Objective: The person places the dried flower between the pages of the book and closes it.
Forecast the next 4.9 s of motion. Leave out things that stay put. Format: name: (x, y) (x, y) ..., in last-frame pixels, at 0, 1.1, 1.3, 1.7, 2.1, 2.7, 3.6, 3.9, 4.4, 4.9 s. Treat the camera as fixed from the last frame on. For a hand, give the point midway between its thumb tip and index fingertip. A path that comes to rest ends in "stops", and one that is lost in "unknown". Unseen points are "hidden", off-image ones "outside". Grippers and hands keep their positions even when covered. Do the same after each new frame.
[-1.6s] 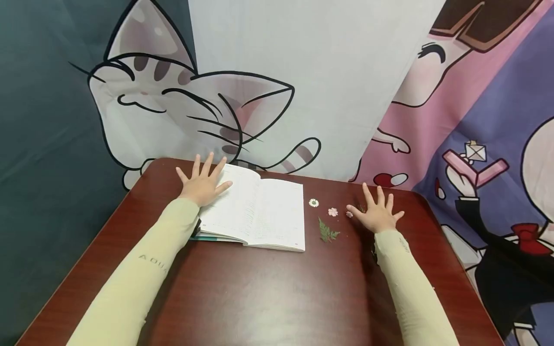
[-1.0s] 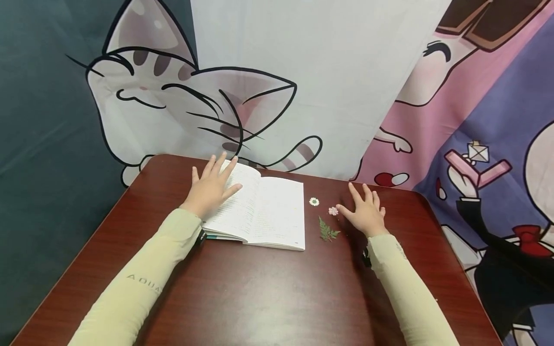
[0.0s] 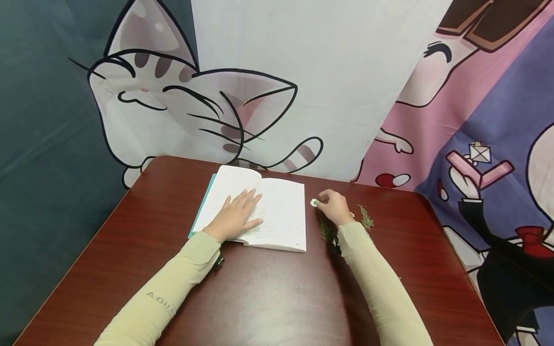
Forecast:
white dried daisy: (314, 203) (314, 203) (314, 204) (312, 202) (306, 199) (277, 192) (265, 191) stops
right hand: (319, 201) (316, 206) (316, 206) (314, 204) (305, 199) (277, 192) (266, 193) (267, 193) (268, 192) (276, 191)

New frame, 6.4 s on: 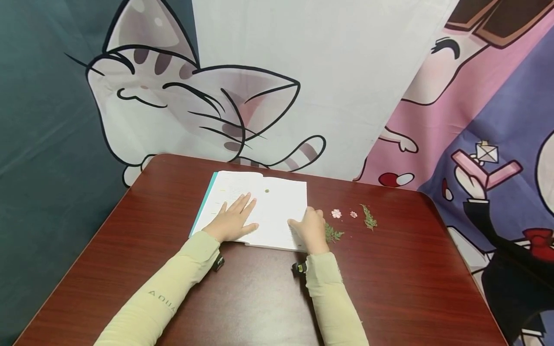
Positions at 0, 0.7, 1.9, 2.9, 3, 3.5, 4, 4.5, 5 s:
right hand: (297, 217) (304, 207) (284, 194) (253, 202) (252, 202) (251, 203) (252, 203) (259, 200) (278, 202)

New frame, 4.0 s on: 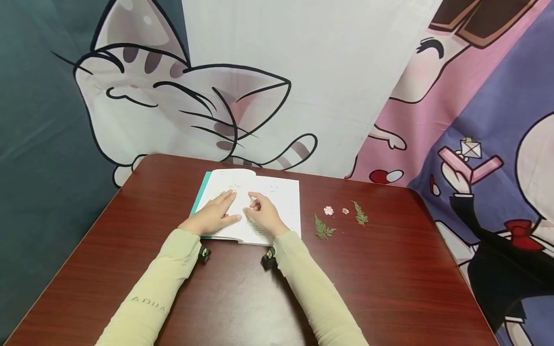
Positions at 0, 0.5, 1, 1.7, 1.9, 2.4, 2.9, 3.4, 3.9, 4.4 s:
green pressed fern leaf: (322, 229) (322, 229) (322, 229) (322, 229) (322, 229) (320, 226) (319, 226) (321, 224) (322, 223) (316, 212)
right hand: (245, 201) (252, 199) (270, 200) (317, 212) (323, 220) (325, 232) (325, 232) (327, 226) (326, 221) (320, 211)

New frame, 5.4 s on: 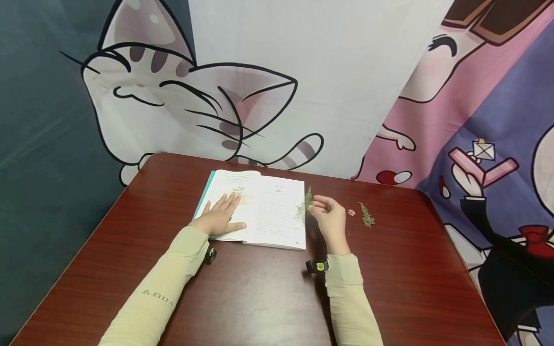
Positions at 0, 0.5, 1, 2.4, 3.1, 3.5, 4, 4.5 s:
green pressed fern leaf: (306, 203) (295, 202) (282, 195) (270, 193) stops
right hand: (311, 203) (299, 201) (285, 195) (272, 191) (283, 191) (297, 200) (299, 211) (302, 207)

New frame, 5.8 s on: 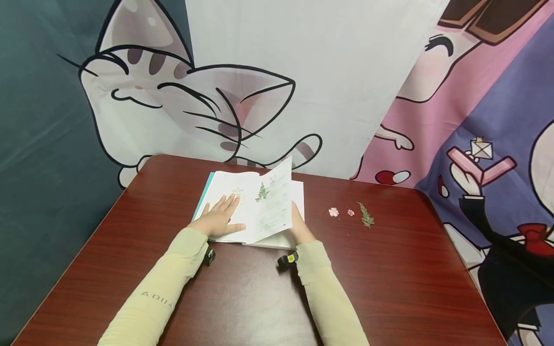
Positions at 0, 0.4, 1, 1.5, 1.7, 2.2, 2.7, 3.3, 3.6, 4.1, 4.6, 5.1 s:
left hand: (241, 211) (241, 212) (212, 196) (223, 187) (233, 197) (241, 209) (240, 211) unknown
right hand: (273, 202) (256, 199) (250, 202) (250, 202) (250, 202) (251, 202) (255, 204) (293, 199) (317, 198) (339, 204) (336, 209) (334, 213)

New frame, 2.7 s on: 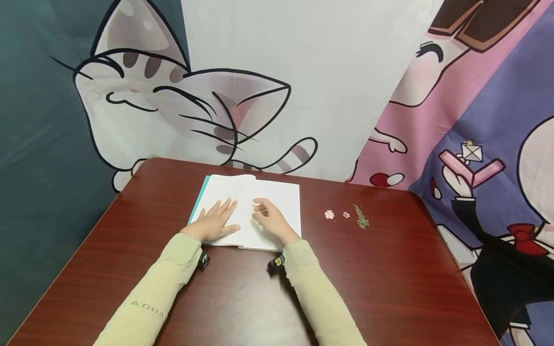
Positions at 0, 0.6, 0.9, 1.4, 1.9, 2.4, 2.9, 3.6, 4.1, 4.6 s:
pink dried flower: (329, 214) (329, 214) (329, 214) (329, 214) (328, 213) (328, 213) (327, 214) (328, 213) (325, 209) (315, 206)
right hand: (252, 207) (289, 202) (313, 200) (335, 206) (332, 211) (330, 215) (329, 215) (331, 214) (328, 209) (317, 205)

